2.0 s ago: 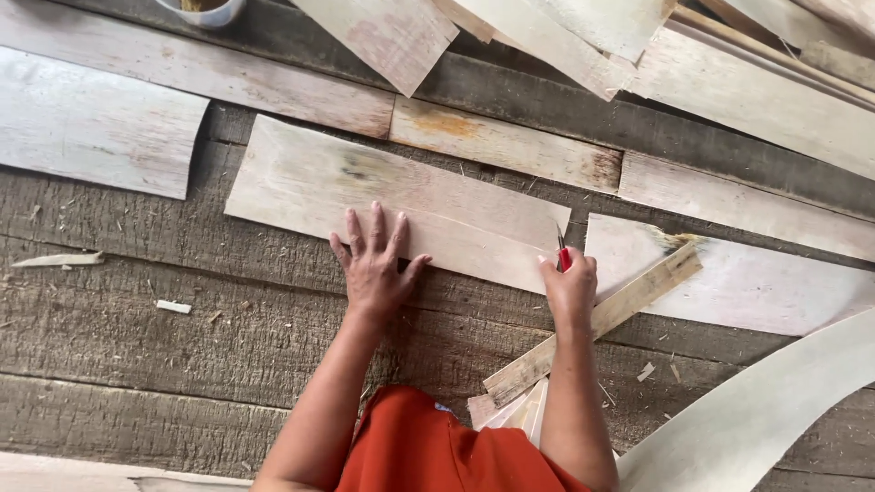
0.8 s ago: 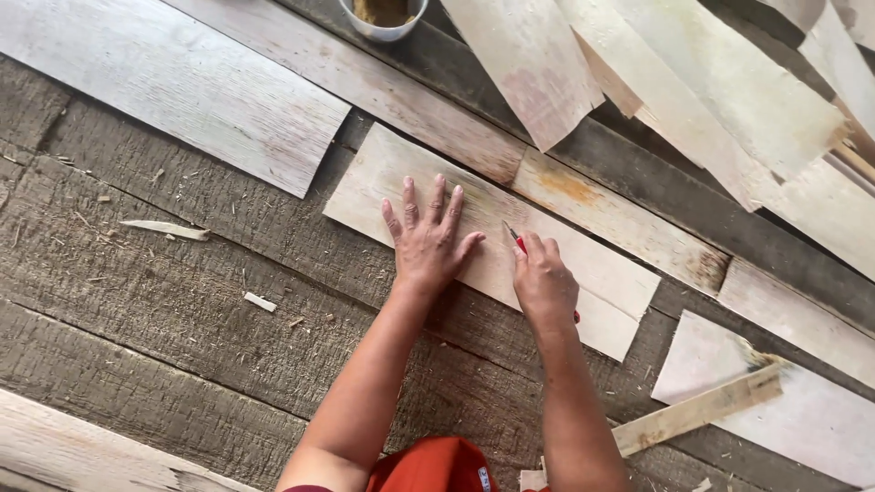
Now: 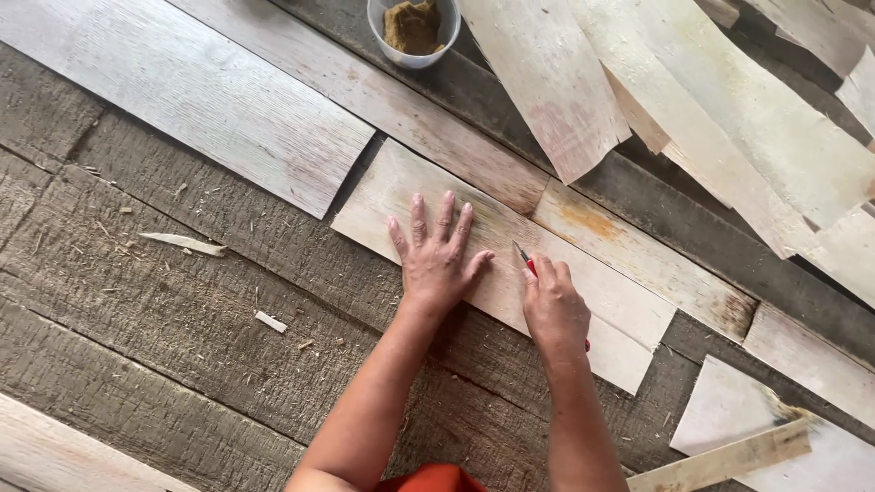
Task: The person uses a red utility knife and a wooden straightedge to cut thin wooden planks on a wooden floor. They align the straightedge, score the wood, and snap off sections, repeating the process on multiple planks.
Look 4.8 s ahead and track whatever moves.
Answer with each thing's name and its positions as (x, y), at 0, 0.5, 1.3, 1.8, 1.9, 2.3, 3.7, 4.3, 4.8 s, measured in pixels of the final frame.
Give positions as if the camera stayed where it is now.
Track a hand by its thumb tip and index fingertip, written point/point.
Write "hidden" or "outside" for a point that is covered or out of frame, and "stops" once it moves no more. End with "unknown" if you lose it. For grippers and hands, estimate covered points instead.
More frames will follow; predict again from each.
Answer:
red utility knife: (530, 267) (521, 262) (520, 261) (520, 260) (520, 262) (520, 262) (586, 303) (629, 371) (618, 374)
wide pale veneer sheet with greenish knot: (502, 265) (496, 263) (493, 262) (493, 261) (493, 261) (494, 262) (477, 244) stops
left hand: (490, 255)/(470, 209) (482, 252)/(461, 205) (448, 225)/(401, 173) (446, 223)/(400, 171) (445, 223)/(400, 171) (445, 225)/(399, 171) (504, 247)/(498, 209) (534, 324)/(528, 277) (534, 326)/(527, 280)
right hand: (529, 272)/(533, 259) (517, 265)/(522, 251) (515, 265)/(522, 254) (516, 266)/(524, 253) (514, 265)/(522, 252) (516, 266)/(522, 254) (566, 298)/(598, 279) (604, 372)/(631, 362) (603, 375)/(624, 362)

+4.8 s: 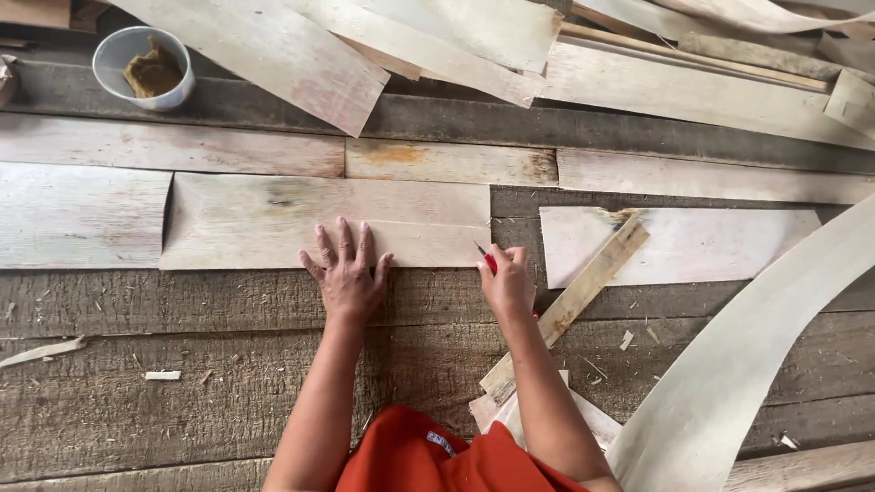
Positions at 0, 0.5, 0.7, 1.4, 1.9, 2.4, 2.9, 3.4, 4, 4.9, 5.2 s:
red utility knife: (491, 262) (495, 229) (495, 211) (496, 196) (496, 195) (496, 200) (541, 286) (553, 323) (627, 416) (589, 372) (632, 379)
wooden straightedge: (566, 309) (566, 309) (566, 309) (566, 309) (566, 309) (566, 309) (566, 309) (566, 309) (561, 318) (574, 306) (666, 308)
long curved pale veneer strip: (738, 342) (738, 342) (738, 342) (738, 342) (738, 342) (738, 342) (738, 342) (738, 342) (728, 338) (780, 300) (780, 300)
left hand: (390, 258)/(367, 227) (390, 256)/(370, 224) (410, 250)/(387, 221) (436, 213)/(422, 183) (433, 216)/(421, 183) (433, 219)/(417, 186) (491, 345)/(477, 310) (514, 380)/(511, 341) (534, 393)/(521, 383) (519, 373)/(500, 362) (598, 365)/(590, 359)
right hand: (480, 269)/(492, 251) (485, 233)/(494, 219) (489, 216)/(496, 202) (484, 204)/(496, 190) (484, 204)/(496, 188) (483, 209)/(495, 187) (527, 293)/(542, 284) (537, 328)/(562, 322) (610, 419)/(611, 415) (572, 383)/(579, 366) (615, 354)/(623, 351)

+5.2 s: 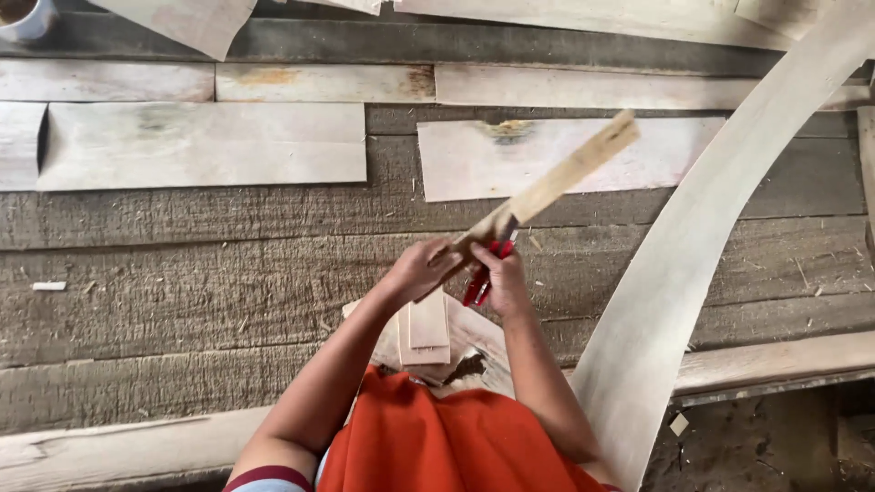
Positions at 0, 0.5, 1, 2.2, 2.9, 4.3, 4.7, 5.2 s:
red utility knife: (488, 271) (536, 247) (520, 251) (278, 341) (410, 318) (497, 279) (494, 278) (565, 233)
wooden straightedge: (526, 204) (558, 205) (504, 210) (254, 298) (394, 259) (481, 223) stops
pinkish-white veneer sheet: (567, 156) (568, 154) (510, 188) (324, 264) (444, 239) (537, 212) stops
left hand: (456, 260)/(454, 256) (443, 170)/(426, 164) (351, 227)/(346, 216) (128, 316)/(131, 298) (275, 261)/(278, 244) (479, 238)/(473, 203) (479, 240)/(473, 204) (487, 250)/(481, 206)
right hand: (468, 246)/(482, 246) (519, 232)/(533, 239) (489, 245)/(505, 223) (255, 354)/(266, 313) (380, 315)/(397, 300) (478, 279)/(496, 245) (477, 280)/(497, 245) (560, 216)/(558, 214)

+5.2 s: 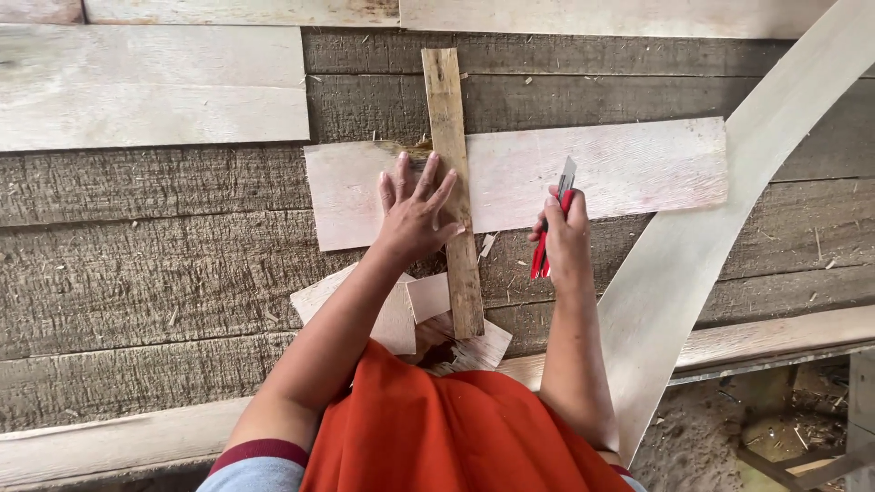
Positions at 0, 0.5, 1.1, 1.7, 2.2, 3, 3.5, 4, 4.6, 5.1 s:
red utility knife: (554, 219) (480, 162) (485, 208) (492, 260) (512, 310) (488, 202) (492, 233) (495, 258) (514, 322) (483, 199)
right hand: (549, 198)/(548, 193) (474, 170)/(478, 168) (468, 169)/(474, 168) (478, 227)/(481, 227) (485, 273)/(496, 272) (472, 162)/(477, 160) (473, 199)/(476, 199) (478, 217)/(483, 220) (482, 277)/(494, 271) (468, 161)/(475, 163)

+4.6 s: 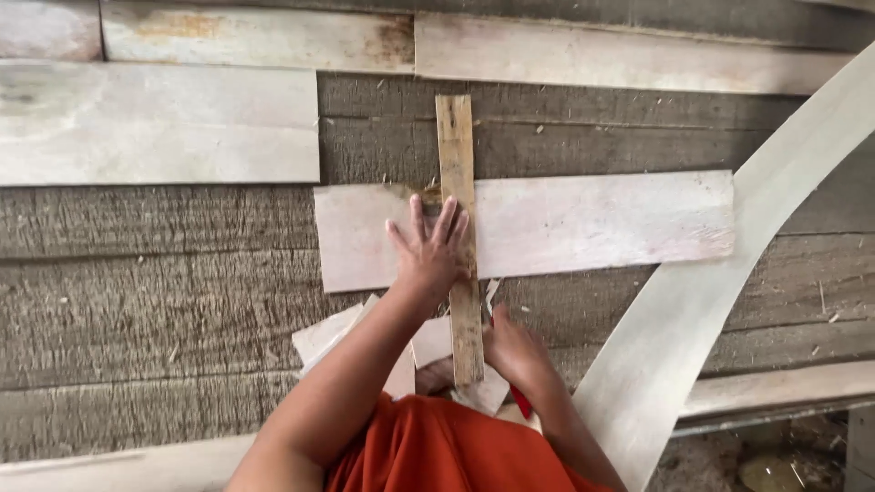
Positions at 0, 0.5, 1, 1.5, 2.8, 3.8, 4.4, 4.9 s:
red utility knife: (511, 376) (485, 247) (490, 274) (493, 316) (509, 256) (488, 254) (542, 255) (541, 267)
wooden straightedge: (461, 239) (460, 244) (460, 243) (461, 243) (500, 242) (529, 245) (524, 244) (426, 298)
short veneer piece with dark stain: hidden hidden hidden hidden (399, 234) (380, 258) (345, 322) (345, 322)
left hand: (466, 275)/(463, 218) (460, 269)/(465, 217) (460, 273)/(464, 219) (464, 275)/(461, 219) (353, 267)/(324, 228) (314, 262)/(304, 235) (434, 271)/(438, 249) (466, 269)/(471, 243)
right hand: (481, 329)/(493, 320) (472, 210)/(479, 210) (471, 236)/(479, 233) (477, 276)/(484, 274) (490, 280)/(514, 254) (482, 280)/(485, 249) (523, 273)/(543, 254) (524, 279)/(537, 263)

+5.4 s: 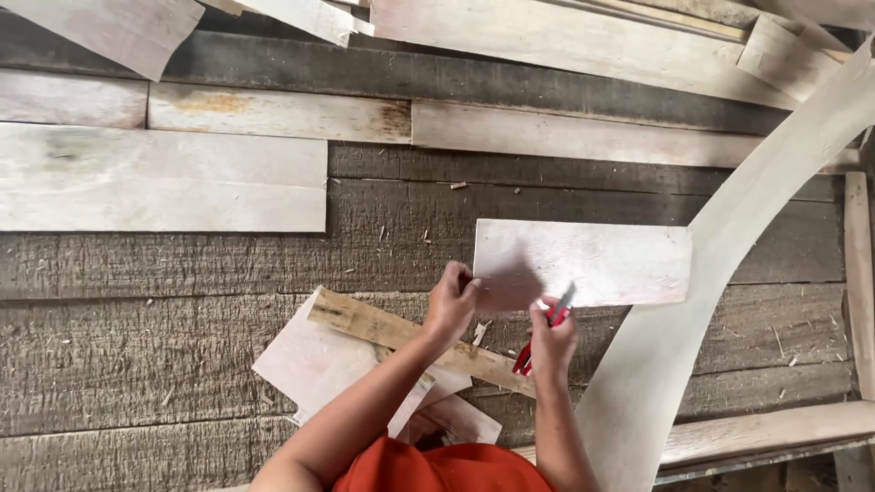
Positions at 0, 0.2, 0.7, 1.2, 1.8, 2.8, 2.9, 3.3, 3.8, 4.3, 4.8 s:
red utility knife: (544, 332) (540, 325) (502, 271) (482, 264) (483, 262) (484, 233) (484, 233) (487, 235) (495, 201) stops
pinkish-white veneer sheet: (582, 264) (542, 250) (487, 199) (467, 196) stops
left hand: (480, 286)/(473, 283) (417, 250)/(415, 239) (361, 220)/(357, 204) (409, 246)/(400, 215) (397, 242)/(393, 209) (395, 242)/(390, 209) (393, 243)/(389, 208) (392, 243)/(388, 207) (413, 204)/(405, 173) (419, 196)/(408, 163) (418, 197)/(406, 163)
right hand: (531, 308)/(541, 304) (537, 293)/(553, 307) (502, 244)/(516, 248) (479, 237)/(499, 241) (478, 234)/(498, 236) (476, 239)/(483, 243) (476, 242)/(483, 244) (478, 241)/(484, 243) (482, 202)/(496, 190) (480, 199)/(495, 183) (479, 205)/(497, 180)

